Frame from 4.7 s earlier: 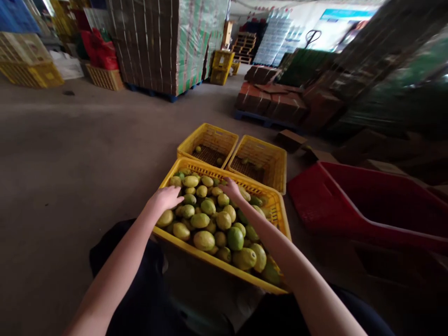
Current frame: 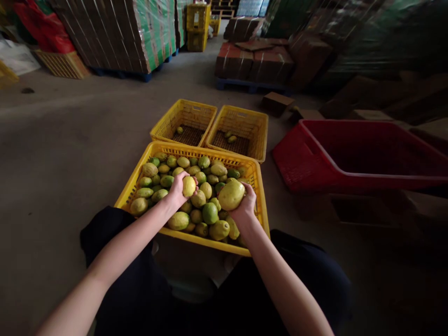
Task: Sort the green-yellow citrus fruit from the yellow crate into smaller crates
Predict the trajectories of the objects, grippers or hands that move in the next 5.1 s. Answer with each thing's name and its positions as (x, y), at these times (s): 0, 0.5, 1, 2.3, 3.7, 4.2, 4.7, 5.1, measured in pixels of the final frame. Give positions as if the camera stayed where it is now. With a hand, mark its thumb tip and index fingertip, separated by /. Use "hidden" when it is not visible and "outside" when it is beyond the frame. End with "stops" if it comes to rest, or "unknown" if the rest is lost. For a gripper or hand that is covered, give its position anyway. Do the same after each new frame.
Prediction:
large smooth yellow lemon: (232, 195) (234, 191) (235, 187) (230, 181) (229, 190) (236, 195) (235, 194) (233, 192)
small yellow lemon: (188, 186) (185, 184) (180, 180) (200, 174) (195, 182) (189, 179) stops
left hand: (190, 174)/(193, 175) (185, 174)/(189, 175) (178, 176)/(183, 169) (206, 181)/(198, 163) (192, 175)/(204, 178) (186, 175)/(197, 176) stops

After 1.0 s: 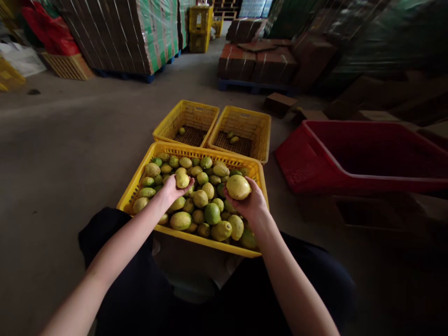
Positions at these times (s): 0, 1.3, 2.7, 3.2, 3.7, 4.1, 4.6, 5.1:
large smooth yellow lemon: (238, 188) (233, 182) (231, 191) (239, 195) (238, 194) (235, 193) (232, 187) (231, 179)
small yellow lemon: (182, 180) (203, 174) (198, 182) (191, 179) (192, 181) (194, 181) (200, 176) (205, 174)
left hand: (180, 176)/(185, 169) (209, 181)/(201, 163) (194, 175)/(206, 179) (189, 175)/(199, 176) (190, 176)/(199, 177) (191, 175)/(200, 177) (196, 170)/(204, 177) (206, 180)/(201, 164)
right hand: (244, 177)/(238, 177) (224, 189)/(238, 171) (241, 183)/(233, 180) (248, 185)/(239, 180) (246, 183)/(243, 180) (242, 182)/(238, 181) (235, 178)/(227, 178) (223, 191)/(243, 170)

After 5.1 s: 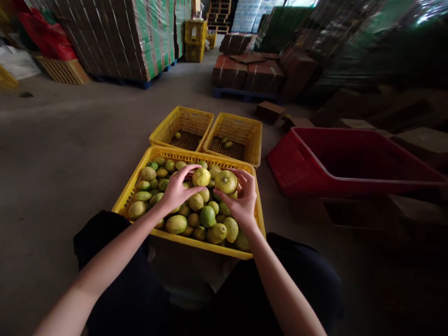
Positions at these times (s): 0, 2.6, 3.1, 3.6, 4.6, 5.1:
large smooth yellow lemon: (225, 182) hidden (234, 145) stops
small yellow lemon: (201, 177) (198, 141) stops
wrinkled yellow-green lemon: (215, 172) (215, 172) (204, 169) (188, 165) (127, 178) (128, 173)
left hand: (201, 183)/(196, 167) (144, 214)/(146, 202) (149, 210)/(151, 203) (157, 174)/(165, 185) (117, 173)/(122, 168) (118, 168)/(122, 163)

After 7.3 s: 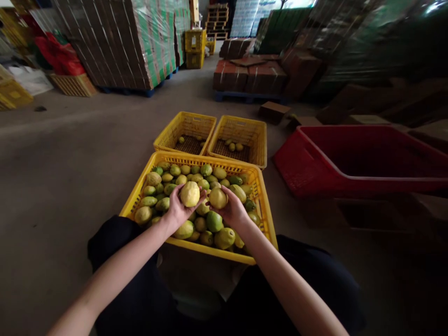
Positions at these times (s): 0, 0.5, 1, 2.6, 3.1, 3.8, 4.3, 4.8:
wrinkled yellow-green lemon: (190, 194) (193, 198) (197, 212) (215, 209) (216, 209) (227, 193) (216, 195) (214, 204)
oval yellow lemon: (218, 198) (213, 194) (198, 195) (198, 202) (198, 201) (204, 195) (195, 191) (194, 200)
left hand: (184, 184)/(194, 182) (187, 184)/(197, 182) (194, 188)/(198, 194) (193, 191)/(204, 206) (198, 188)/(205, 200) (204, 206)/(200, 185) (189, 183)/(194, 184) (195, 191)/(200, 197)
right hand: (221, 186)/(215, 191) (212, 189)/(212, 181) (185, 223)/(193, 198) (214, 196)/(207, 201) (215, 195)/(214, 199) (221, 207)/(232, 185) (223, 201)/(222, 188) (211, 203)/(208, 198)

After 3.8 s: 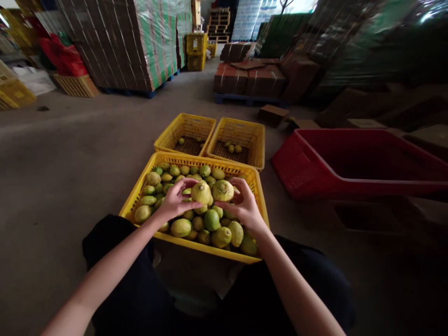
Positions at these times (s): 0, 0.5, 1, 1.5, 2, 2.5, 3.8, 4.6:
wrinkled yellow-green lemon: (223, 191) (213, 193) (210, 202) (207, 200) (210, 202) (219, 196) (218, 206) (222, 201)
oval yellow lemon: (201, 193) (194, 190) (194, 199) (193, 193) (195, 194) (203, 200) (197, 201) (191, 193)
left hand: (201, 204)/(198, 184) (187, 182)/(193, 183) (193, 190)/(198, 196) (192, 186)/(195, 191) (188, 182)/(195, 198) (203, 202)/(202, 196) (194, 188)/(201, 194) (186, 183)/(195, 182)
right hand: (217, 205)/(228, 184) (219, 199)/(219, 187) (208, 201)/(205, 196) (211, 200)/(210, 194) (209, 197)/(207, 197) (209, 200)/(216, 186) (221, 188)/(211, 195) (228, 191)/(216, 184)

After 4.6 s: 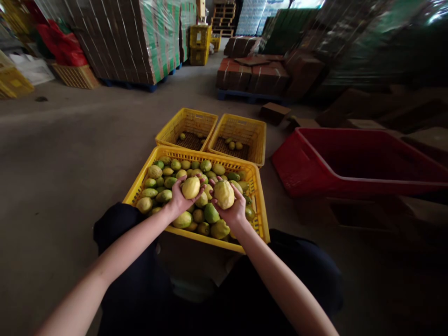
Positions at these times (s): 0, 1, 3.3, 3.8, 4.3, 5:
wrinkled yellow-green lemon: (224, 194) (234, 191) hidden hidden hidden hidden
oval yellow lemon: (191, 188) (190, 130) (191, 137) stops
large green lemon: hidden hidden (221, 154) (238, 181) (255, 181) (250, 181)
left hand: (188, 176)/(197, 175) (184, 126)/(188, 134) (163, 190)/(161, 187) unknown
right hand: (230, 184)/(219, 177) (242, 180)/(237, 181) (230, 150)/(216, 152) (247, 166)/(236, 169) (263, 164)/(251, 166) (254, 165)/(249, 168)

